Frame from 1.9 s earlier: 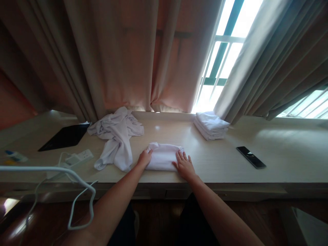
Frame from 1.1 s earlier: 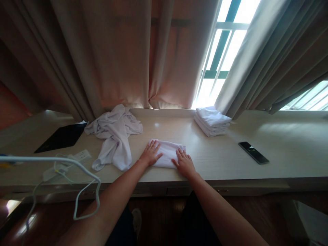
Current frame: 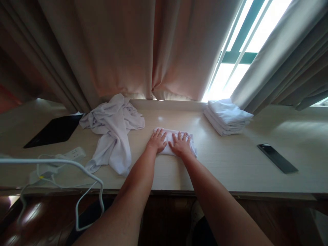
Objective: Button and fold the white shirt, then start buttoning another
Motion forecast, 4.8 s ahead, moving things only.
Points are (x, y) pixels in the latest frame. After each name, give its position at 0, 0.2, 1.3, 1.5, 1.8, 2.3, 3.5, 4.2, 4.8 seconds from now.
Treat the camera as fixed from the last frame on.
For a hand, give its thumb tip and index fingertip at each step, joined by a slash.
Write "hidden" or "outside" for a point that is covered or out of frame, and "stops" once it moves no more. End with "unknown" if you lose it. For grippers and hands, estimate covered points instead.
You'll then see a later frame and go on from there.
folded white shirt: (172, 143) (173, 139) (173, 138) (172, 137) (173, 137) (172, 137) (172, 137) (171, 141) (169, 156)
right hand: (169, 143)/(175, 134) (170, 139)/(175, 131) (169, 138)/(175, 129) (169, 138)/(175, 129) (169, 137)/(174, 129) (169, 138)/(174, 129) (169, 138)/(172, 129) (168, 144)/(169, 133) (166, 160)/(166, 147)

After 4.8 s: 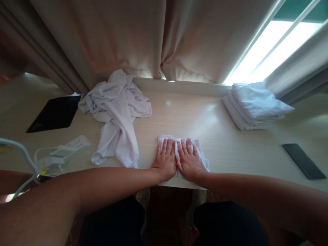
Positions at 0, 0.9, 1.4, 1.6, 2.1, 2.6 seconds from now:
folded white shirt: (181, 156) (184, 174) (182, 185) (185, 197) outside outside
left hand: (177, 159)/(176, 143) (174, 176)/(172, 158) outside/(178, 230) (179, 240)/(178, 227) (183, 244)/(180, 226) outside/(185, 240)
right hand: (177, 159)/(178, 144) (180, 178)/(188, 160) (205, 209)/(207, 190) (206, 228)/(207, 207) outside outside

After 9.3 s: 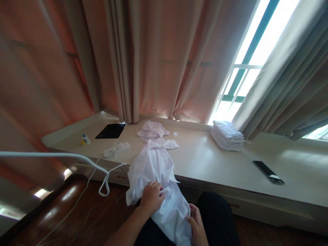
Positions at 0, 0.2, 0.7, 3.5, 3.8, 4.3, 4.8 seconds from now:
loose white button-up shirt: (159, 188) (156, 195) (162, 210) (210, 122) (204, 134) (194, 143) (183, 148)
left hand: (162, 194)/(162, 192) (171, 222)/(172, 218) (172, 202)/(172, 188) outside/(157, 4) (156, 27)/(156, 41) (174, 106)/(172, 106) (186, 137)/(186, 136)
right hand: (187, 213)/(188, 205) (189, 195)/(184, 197) (179, 207)/(179, 203) outside (304, 44)/(291, 53) (233, 112)/(230, 113) (199, 138)/(196, 139)

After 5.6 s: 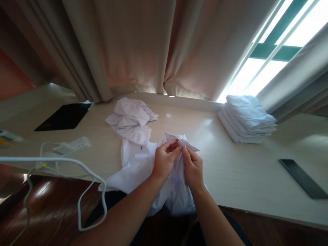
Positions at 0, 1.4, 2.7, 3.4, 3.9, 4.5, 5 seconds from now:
loose white button-up shirt: (161, 176) (155, 182) (160, 183) stops
left hand: (183, 148)/(179, 140) (177, 146)/(178, 148) (183, 153)/(183, 156) (183, 154)/(182, 160) (184, 155)/(185, 158) stops
right hand: (184, 150)/(180, 143) (181, 158)/(178, 147) (185, 159)/(185, 158) (186, 155)/(184, 156) (184, 156)/(183, 155) stops

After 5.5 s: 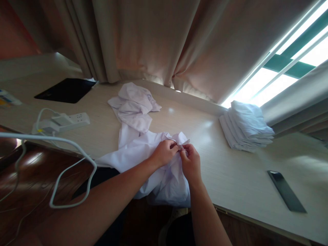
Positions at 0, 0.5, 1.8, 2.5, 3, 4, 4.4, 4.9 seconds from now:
loose white button-up shirt: (156, 167) (157, 168) (158, 168) (159, 169) (161, 168) (167, 167) (166, 169) (163, 171)
left hand: (180, 146)/(181, 150) (182, 145)/(183, 150) (182, 145)/(182, 151) (184, 144)/(183, 150) (188, 147)/(183, 152) (181, 138)/(178, 125) (186, 150)/(185, 138) (180, 157)/(182, 147)
right hand: (182, 149)/(181, 148) (184, 149)/(182, 148) (184, 149)/(183, 149) (186, 149)/(185, 149) (189, 148)/(188, 148) (193, 147)/(194, 149) (200, 147)/(200, 149) (186, 155)/(185, 148)

